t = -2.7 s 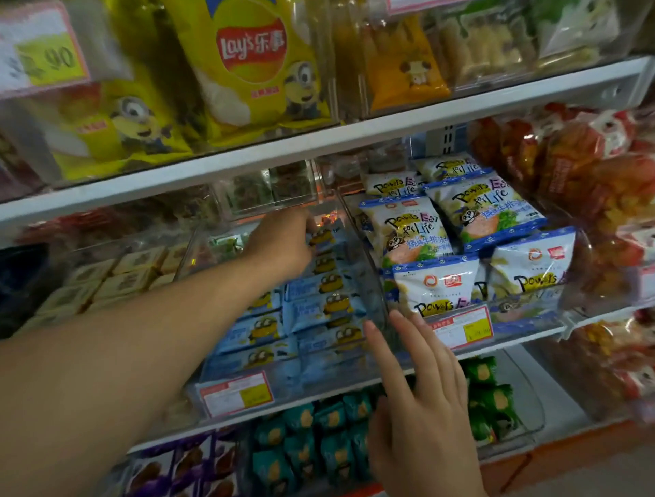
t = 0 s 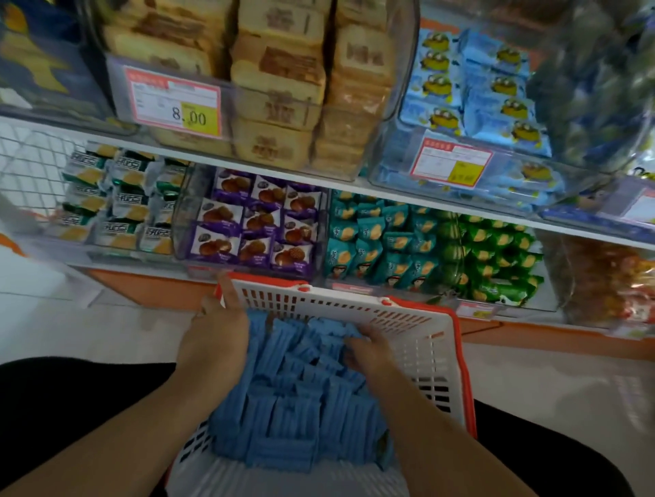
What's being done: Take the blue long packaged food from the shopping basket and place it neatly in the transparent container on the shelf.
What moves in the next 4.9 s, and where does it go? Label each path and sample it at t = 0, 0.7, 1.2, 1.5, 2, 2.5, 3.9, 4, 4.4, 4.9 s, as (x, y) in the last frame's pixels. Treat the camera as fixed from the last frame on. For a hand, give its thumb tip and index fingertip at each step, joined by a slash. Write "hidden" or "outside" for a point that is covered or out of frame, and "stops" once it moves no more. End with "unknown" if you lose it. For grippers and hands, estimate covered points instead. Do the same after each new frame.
blue Minion snack packet: hidden (398, 365) (435, 396) (472, 367) (530, 23) (429, 18) (438, 32) stops
left hand: (245, 323)/(212, 276) (293, 312)/(281, 299) (425, 356)/(417, 323) (501, 303)/(497, 292) outside (434, 38)/outside (303, 317)/(317, 295) (257, 344)/(268, 307) (224, 346)/(219, 290) (248, 314)/(235, 294)
right hand: (345, 343)/(349, 332) (421, 373)/(420, 388) (499, 442)/(484, 431) (504, 368)/(468, 276) (524, 74)/(539, 40) (443, 46)/(436, 29) (414, 315)/(405, 312) (378, 347)/(368, 342) (320, 347)/(327, 343) (363, 333)/(369, 339)

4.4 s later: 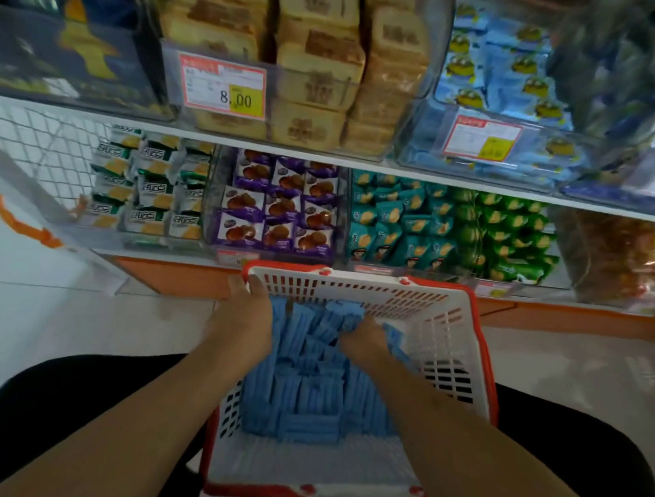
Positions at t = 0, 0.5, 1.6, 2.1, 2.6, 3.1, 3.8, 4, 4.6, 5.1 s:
blue Minion snack packet: hidden (381, 315) (527, 262) (490, 23) (455, 12) (467, 20) stops
blue Minion snack packet: hidden hidden hidden hidden hidden hidden hidden hidden (374, 316) (455, 296)
left hand: (255, 326)/(248, 273) (278, 294)/(265, 276) (480, 238)/(483, 196) (467, 70)/outside (457, 80)/outside (476, 62)/outside (274, 335)/(270, 296) (276, 334)/(271, 295) (278, 328)/(275, 297) (433, 282)/(420, 282)
right hand: (342, 327)/(348, 325) (386, 312)/(392, 318) (522, 300)/(555, 236) (514, 39)/(528, 8) (463, 40)/(460, 21) (578, 126)/(583, 86) (354, 355)/(361, 329) (340, 331)/(360, 303) (388, 317)/(383, 317) (516, 331)/(512, 335)

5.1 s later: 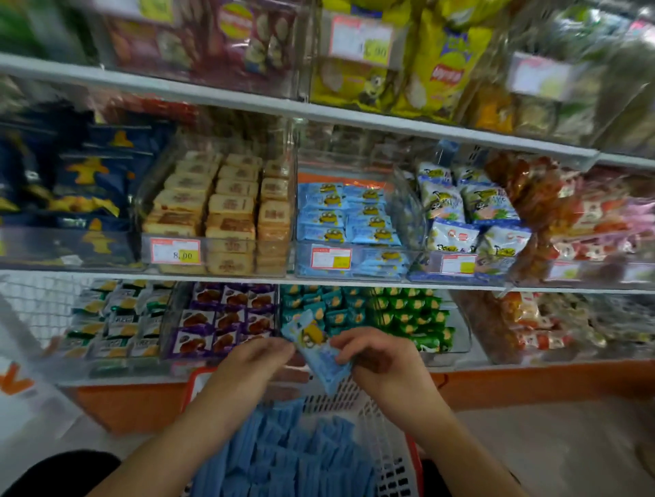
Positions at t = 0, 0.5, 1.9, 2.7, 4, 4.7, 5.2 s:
blue Minion snack packet: (316, 351) (342, 336) (375, 208) (368, 205) (363, 195) stops
left hand: (299, 344)/(299, 348) (362, 328)/(367, 333) (369, 216)/(376, 205) (359, 211)/(376, 201) (210, 441)/(222, 412) (212, 407)/(220, 398) (288, 390)/(294, 382)
right hand: (359, 369)/(341, 366) (360, 386)/(344, 388) (421, 233)/(430, 235) (421, 233)/(432, 235) (313, 441)/(309, 419) (214, 470)/(228, 466) (308, 396)/(313, 384)

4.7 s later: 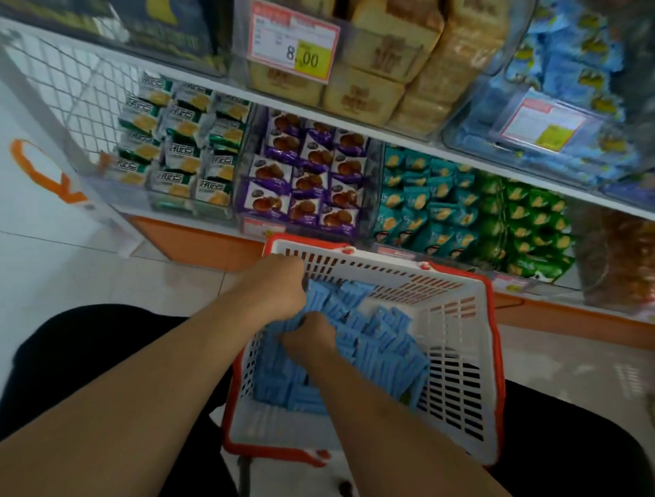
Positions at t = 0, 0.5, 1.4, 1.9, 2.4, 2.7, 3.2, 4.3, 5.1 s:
blue Minion snack packet: hidden (445, 315) outside outside (625, 51) (619, 30) stops
left hand: (293, 283)/(299, 273) (420, 307)/(424, 297) outside outside (618, 68)/(610, 63) (526, 37)/outside outside (587, 216)/(613, 220) (371, 302)/(354, 291)
right hand: (282, 333)/(295, 333) (441, 319)/(445, 303) outside outside outside outside outside (638, 264)/(648, 229) (477, 338)/(483, 334)

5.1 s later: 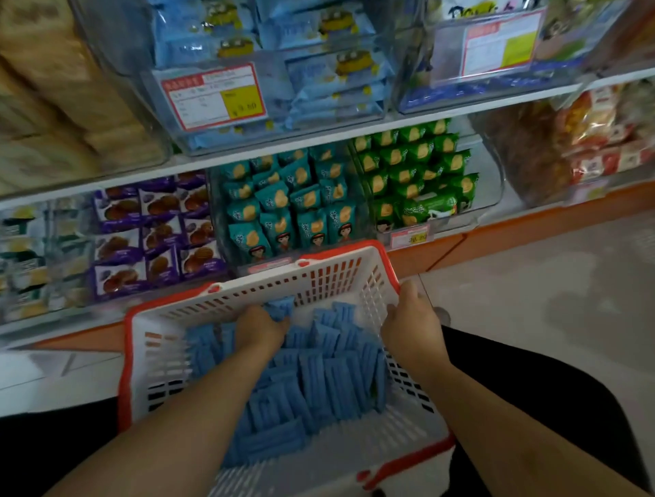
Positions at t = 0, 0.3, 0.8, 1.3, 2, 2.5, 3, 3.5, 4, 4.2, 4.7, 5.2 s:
blue Minion snack packet: hidden hidden hidden (290, 312) (295, 224) (311, 10) (323, 29) (321, 20) outside stops
left hand: (290, 317)/(272, 313) (269, 313)/(273, 326) (304, 335)/(296, 316) (301, 318)/(295, 291) (248, 270)/(249, 201) (335, 5)/outside (340, 27)/(332, 4) (337, 8)/outside (335, 255)/(349, 250) (309, 327)/(312, 324) (316, 303)/(297, 303) (306, 316)/(302, 293)
right hand: (396, 309)/(399, 303) (395, 312)/(398, 303) (394, 309)/(398, 303) (394, 310)/(397, 302) (326, 227)/(340, 207) outside outside outside (394, 263)/(407, 255) (379, 296)/(392, 292) (391, 302)/(393, 294) (390, 302)/(392, 294)

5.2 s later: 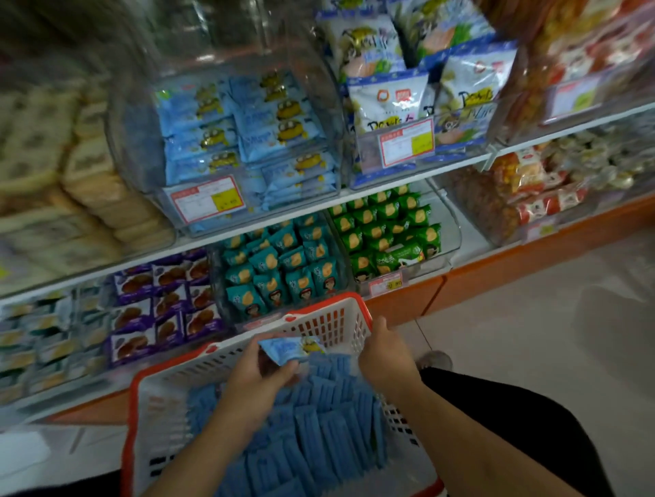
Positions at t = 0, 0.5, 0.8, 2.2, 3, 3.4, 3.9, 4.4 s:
blue Minion snack packet: (292, 349) (268, 294) (261, 160) (285, 139) stops
blue Minion snack packet: hidden hidden hidden hidden (226, 390) (226, 399) (217, 312) (194, 136)
left hand: (293, 364)/(289, 343) (243, 321)/(240, 271) (164, 193)/(153, 127) (148, 330)/(163, 307) (149, 415)/(144, 410) (143, 389)/(136, 386) (225, 344)/(207, 289) (170, 110)/(120, 79)
right hand: (372, 346)/(373, 338) (278, 329)/(258, 274) (255, 182)/(244, 125) (285, 282)/(255, 290) (213, 398)/(243, 383) (236, 380)/(236, 376) (236, 318)/(235, 284) (237, 189)/(210, 146)

